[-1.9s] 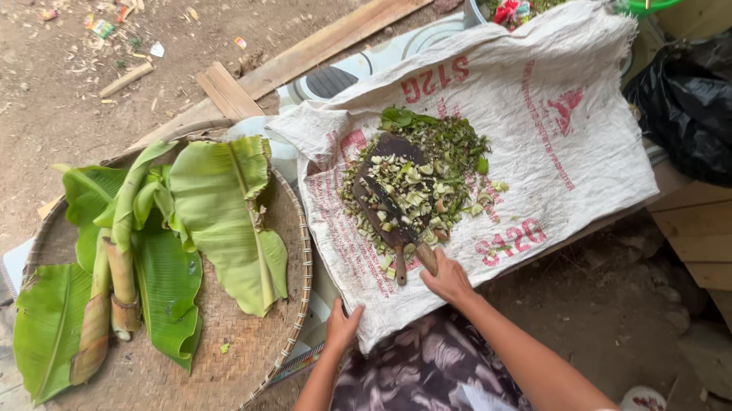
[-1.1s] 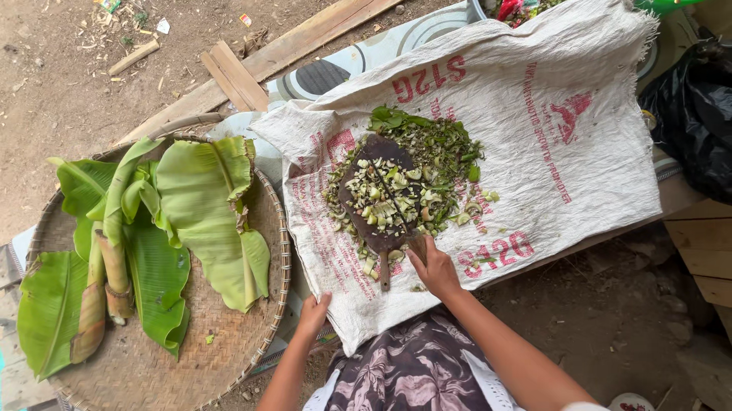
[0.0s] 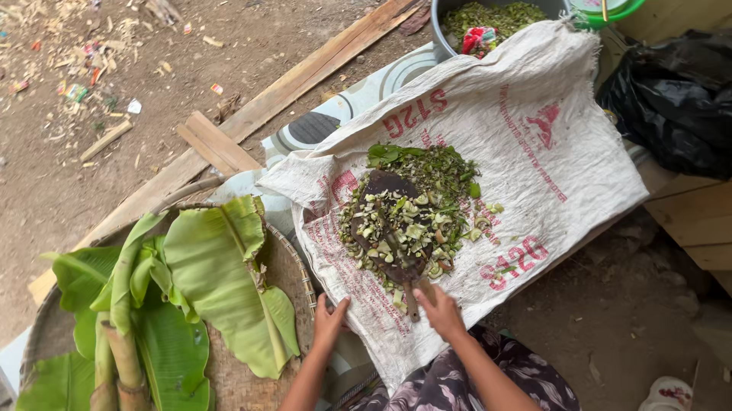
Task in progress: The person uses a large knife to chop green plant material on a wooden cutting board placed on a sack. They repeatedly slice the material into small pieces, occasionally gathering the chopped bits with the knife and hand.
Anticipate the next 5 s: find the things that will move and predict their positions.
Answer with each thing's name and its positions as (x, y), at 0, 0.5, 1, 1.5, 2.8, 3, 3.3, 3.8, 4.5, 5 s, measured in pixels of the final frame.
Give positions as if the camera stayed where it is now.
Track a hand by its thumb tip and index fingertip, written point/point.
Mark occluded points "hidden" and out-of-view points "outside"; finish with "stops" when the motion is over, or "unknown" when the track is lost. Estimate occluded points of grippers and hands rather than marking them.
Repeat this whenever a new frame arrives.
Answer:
large knife with wooden handle: (403, 263) (452, 263) (407, 248) (421, 238) (432, 247) (426, 243) (404, 235) (399, 240) (400, 227) (379, 253)
left hand: (346, 300)/(334, 293) (343, 298)/(325, 283) (351, 288)/(330, 274) (347, 279)/(329, 269) (350, 270)/(323, 256) (342, 254)/(327, 250) (343, 253)/(327, 245) (340, 258)/(336, 249) stops
right hand: (418, 293)/(424, 298) (465, 284)/(447, 303) (414, 271)/(421, 276) (422, 268)/(423, 281) (449, 274)/(458, 286) (431, 267)/(430, 277) (407, 256)/(408, 269) (407, 271)/(408, 283) (404, 254)/(406, 272) (387, 282)/(392, 292)

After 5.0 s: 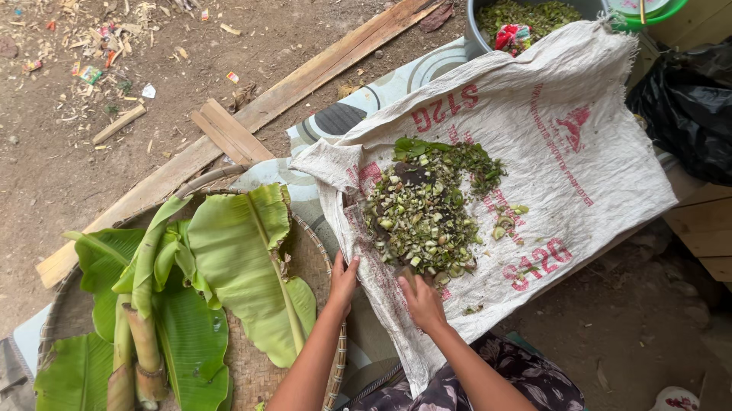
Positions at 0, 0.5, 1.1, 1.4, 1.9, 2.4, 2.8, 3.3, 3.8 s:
large knife with wooden handle: (396, 251) (414, 240) (404, 239) (403, 240) (424, 240) (423, 237) (415, 239) (415, 211) (428, 228)
left hand: (356, 261)/(350, 250) (354, 263)/(341, 251) (356, 263)/(341, 253) (355, 263)/(341, 252) (349, 264)/(344, 255) (352, 270)/(351, 265) (360, 272)/(354, 264) (359, 260)/(344, 250) (356, 262)/(343, 254)
right hand: (405, 281)/(407, 291) (428, 281)/(430, 290) (413, 271)/(415, 287) (412, 271)/(416, 283) (431, 278)/(433, 285) (427, 274)/(426, 278) (425, 275)/(425, 288) (419, 231)/(423, 246) (432, 261)/(436, 272)

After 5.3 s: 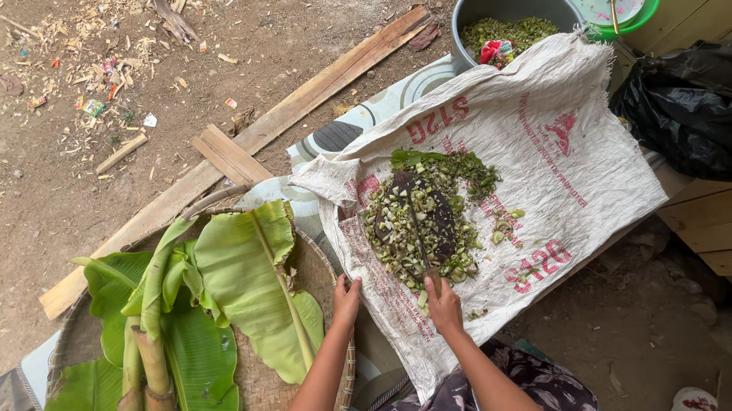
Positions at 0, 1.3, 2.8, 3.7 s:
large knife with wooden handle: (421, 242) (434, 236) (443, 234) (501, 256)
left hand: (359, 278)/(351, 273) (359, 277)/(348, 272) (357, 279)/(345, 274) (360, 295)/(340, 291)
right hand: (427, 279)/(428, 293) (441, 269)/(440, 281) (445, 274)/(446, 279) (491, 281)/(491, 289)

